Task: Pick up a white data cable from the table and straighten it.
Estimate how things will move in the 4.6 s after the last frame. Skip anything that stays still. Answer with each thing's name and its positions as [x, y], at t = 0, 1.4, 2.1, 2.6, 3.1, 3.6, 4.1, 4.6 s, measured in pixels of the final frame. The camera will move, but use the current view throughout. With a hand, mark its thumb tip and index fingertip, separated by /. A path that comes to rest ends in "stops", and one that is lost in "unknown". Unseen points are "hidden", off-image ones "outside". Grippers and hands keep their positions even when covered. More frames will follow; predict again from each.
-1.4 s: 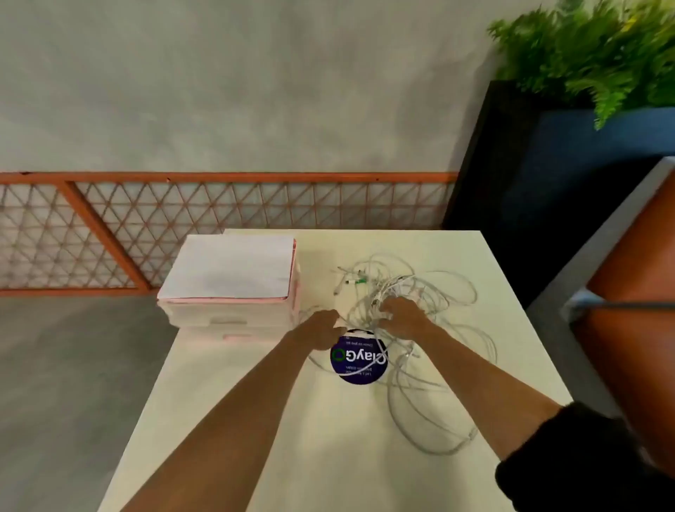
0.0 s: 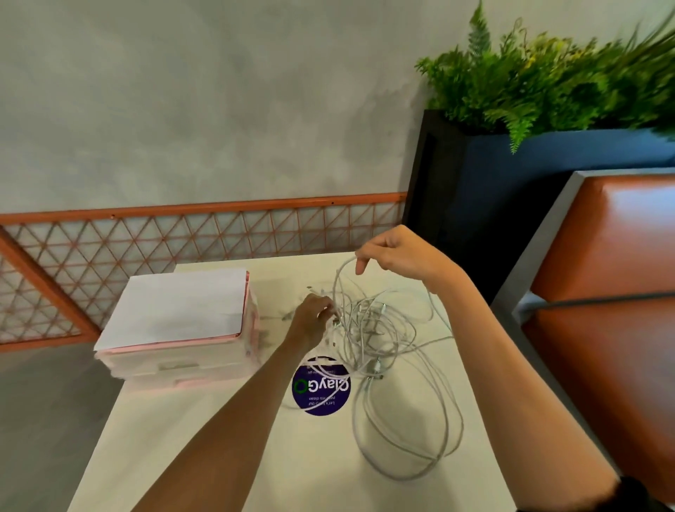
white data cable with green tape: [348, 269] [349, 248] [339, 299] [363, 306] [352, 393] outside outside [361, 475]
tangled pile of white cables: [378, 329] [358, 336] stops
left hand: [335, 309]/[336, 314] [339, 311]/[343, 313] [311, 262]/[332, 273] [306, 296]/[313, 296] [295, 332]/[309, 363] [234, 437]/[234, 461] [238, 455]/[242, 481] [206, 487]/outside
right hand: [356, 248]/[355, 271] [359, 243]/[346, 265] [406, 367]/[386, 361] [398, 251]/[396, 246] [381, 352]/[374, 347] outside [293, 450]/[280, 450] [290, 457]/[291, 472]

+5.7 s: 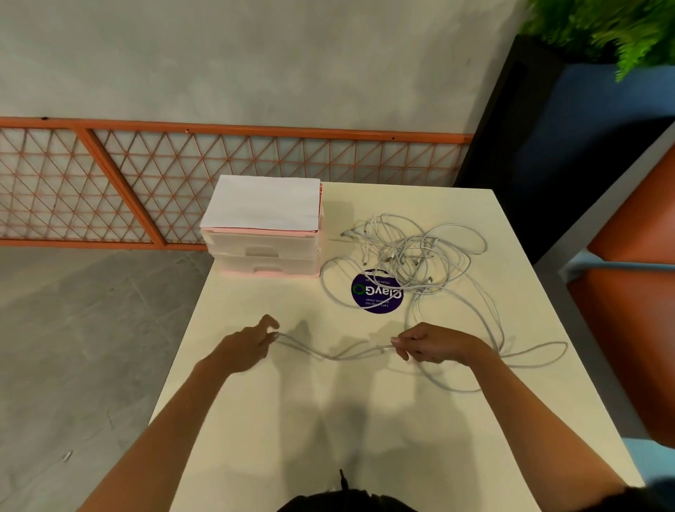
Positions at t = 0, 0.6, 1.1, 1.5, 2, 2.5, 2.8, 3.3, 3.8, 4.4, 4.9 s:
white data cable with green tape: [390, 346] [374, 339] [365, 315] [355, 286] [362, 299] [367, 317] [364, 324] [368, 282] [375, 318] [365, 346] [363, 360]
left hand: [274, 337]/[279, 334] [335, 344]/[329, 353] [278, 304]/[294, 309] [262, 288]/[268, 299] [252, 301]/[260, 314] [255, 322]/[259, 335] [257, 325]/[258, 339] [314, 331]/[281, 285] [364, 317]/[362, 332] [331, 332]/[339, 341] [261, 324]/[249, 299]
right hand: [390, 339]/[407, 359] [370, 344]/[373, 352] [386, 316]/[394, 335] [420, 271]/[424, 299] [441, 294]/[441, 311] [463, 324]/[454, 334] [461, 337]/[465, 344] [433, 326]/[424, 322] [394, 321]/[395, 319] [423, 350]/[417, 362] [485, 366]/[474, 364]

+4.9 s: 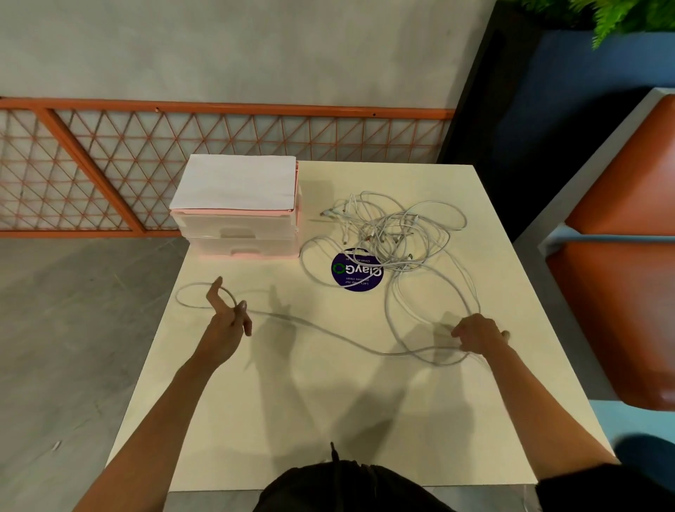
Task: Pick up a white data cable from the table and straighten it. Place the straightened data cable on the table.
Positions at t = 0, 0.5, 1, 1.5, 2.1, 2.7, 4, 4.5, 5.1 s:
white data cable with green tape: [343, 338] [343, 340] [324, 333] [285, 327] [285, 343] [286, 345] [311, 354] [332, 341] [335, 331]
tangled pile of white cables: [390, 235] [390, 235] [390, 235] [390, 235] [390, 235] [390, 235] [390, 235] [384, 225] [378, 227]
left hand: [237, 306]/[224, 282] [281, 285]/[296, 283] [245, 298]/[251, 296] [182, 248]/[183, 250] [148, 201]/[168, 204] [130, 227]/[149, 233] [193, 242]/[208, 249] [226, 236]/[240, 242] [252, 232]/[265, 238]
right hand: [462, 339]/[452, 337] [296, 304]/[287, 263] [278, 281]/[271, 276] [252, 237]/[250, 247] [233, 254]/[227, 264] [303, 343]/[294, 344] [261, 303]/[259, 307] [375, 251]/[365, 239] [371, 222]/[366, 221]

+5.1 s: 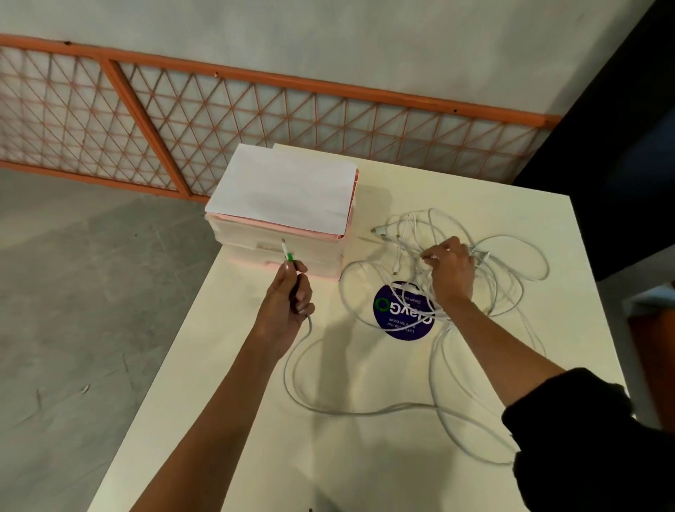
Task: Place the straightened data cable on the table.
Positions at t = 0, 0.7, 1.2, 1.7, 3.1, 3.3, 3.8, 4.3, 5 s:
white data cable with green tape: [369, 413] [382, 428] [387, 429] [394, 429] [395, 436] [395, 437] [391, 437] [388, 438] [380, 436]
plain white data cable: hidden hidden hidden hidden [413, 301] [418, 307] [426, 301] [417, 296] [417, 275]
tangled pile of white cables: [443, 274] [448, 293] [446, 292] [446, 293] [435, 295] [437, 298] [440, 290] [434, 298] [429, 296]
left hand: [291, 263]/[305, 275] [307, 274]/[321, 285] [316, 280]/[328, 297] [333, 278]/[346, 298] [369, 292]/[342, 298] [371, 288]/[350, 292] [317, 266]/[305, 277] [340, 268]/[324, 278] [311, 268]/[302, 285]
right hand: [433, 259]/[427, 255] [496, 180]/[485, 179] [469, 295]/[480, 307] [450, 283]/[452, 284] [426, 305]/[426, 259] [422, 322]/[414, 296] [498, 329]/[495, 321] [449, 283]/[446, 265] [477, 234]/[464, 233]

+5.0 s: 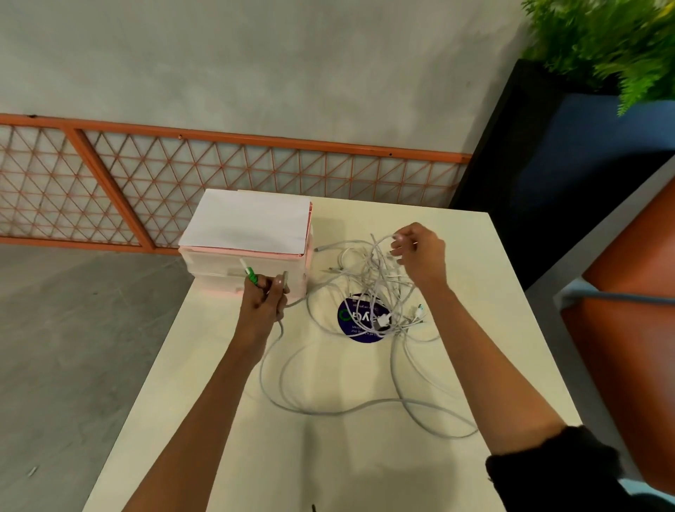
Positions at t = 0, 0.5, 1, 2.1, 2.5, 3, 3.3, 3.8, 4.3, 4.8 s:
white data cable with green tape: [348, 411] [342, 403] [337, 400] [347, 399] [349, 404] [347, 404] [348, 390] stops
plain white data cable: [364, 274] [352, 284] [352, 323] [334, 284] [340, 305] [336, 279] [336, 272] [341, 274] [320, 322] [335, 332]
tangled pile of white cables: [378, 293] [384, 293] [383, 296] [382, 298] [383, 297] [378, 301] [382, 294] [391, 296] [383, 300] [383, 300]
left hand: [276, 278]/[269, 290] [192, 280]/[182, 292] [215, 267]/[206, 276] [306, 276]/[303, 279] [311, 282]/[301, 283] [273, 276]/[269, 274] [246, 263]/[241, 264] [217, 266]/[196, 271] [250, 257]/[231, 263] [255, 253]/[242, 249]
right hand: [406, 238]/[397, 239] [467, 277]/[461, 272] [424, 313]/[430, 274] [344, 284]/[340, 285] [349, 317]/[346, 307] [382, 288]/[381, 283] [410, 287]/[409, 279] [447, 279]/[444, 278] [371, 294]/[365, 277] [361, 336]/[354, 323]

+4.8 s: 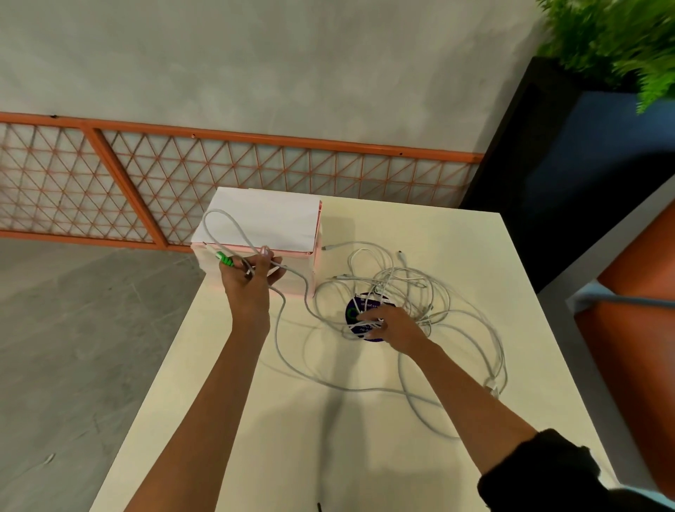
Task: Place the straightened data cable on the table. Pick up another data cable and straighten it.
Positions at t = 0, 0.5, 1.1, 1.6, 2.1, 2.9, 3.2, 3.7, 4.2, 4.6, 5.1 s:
white data cable with green tape: [353, 390] [358, 389] [358, 390] [359, 386] [354, 375] [357, 383] [359, 384] [359, 386] [345, 388] [338, 392] [342, 397]
plain white data cable: [343, 329] [345, 323] [348, 307] [360, 274] [351, 266] [358, 229] [355, 184] [361, 174] [340, 351] [333, 362] [332, 268]
left hand: [265, 250]/[252, 246] [332, 300]/[313, 294] [327, 316]/[311, 304] [289, 265]/[278, 261] [253, 237]/[241, 245] [294, 250]/[281, 254] [295, 257]/[283, 254] [291, 263]/[279, 258] [281, 295]/[263, 294] [273, 288]/[268, 298] [292, 289]/[294, 294]
right hand: [369, 335]/[362, 322] [362, 316]/[357, 309] [386, 305]/[388, 299] [473, 301]/[462, 301] [484, 322]/[478, 312] [387, 300]/[381, 305] [399, 230]/[394, 235] [407, 203]/[389, 207] [420, 389]/[413, 401] [454, 380]/[443, 376] [336, 263]/[321, 276]

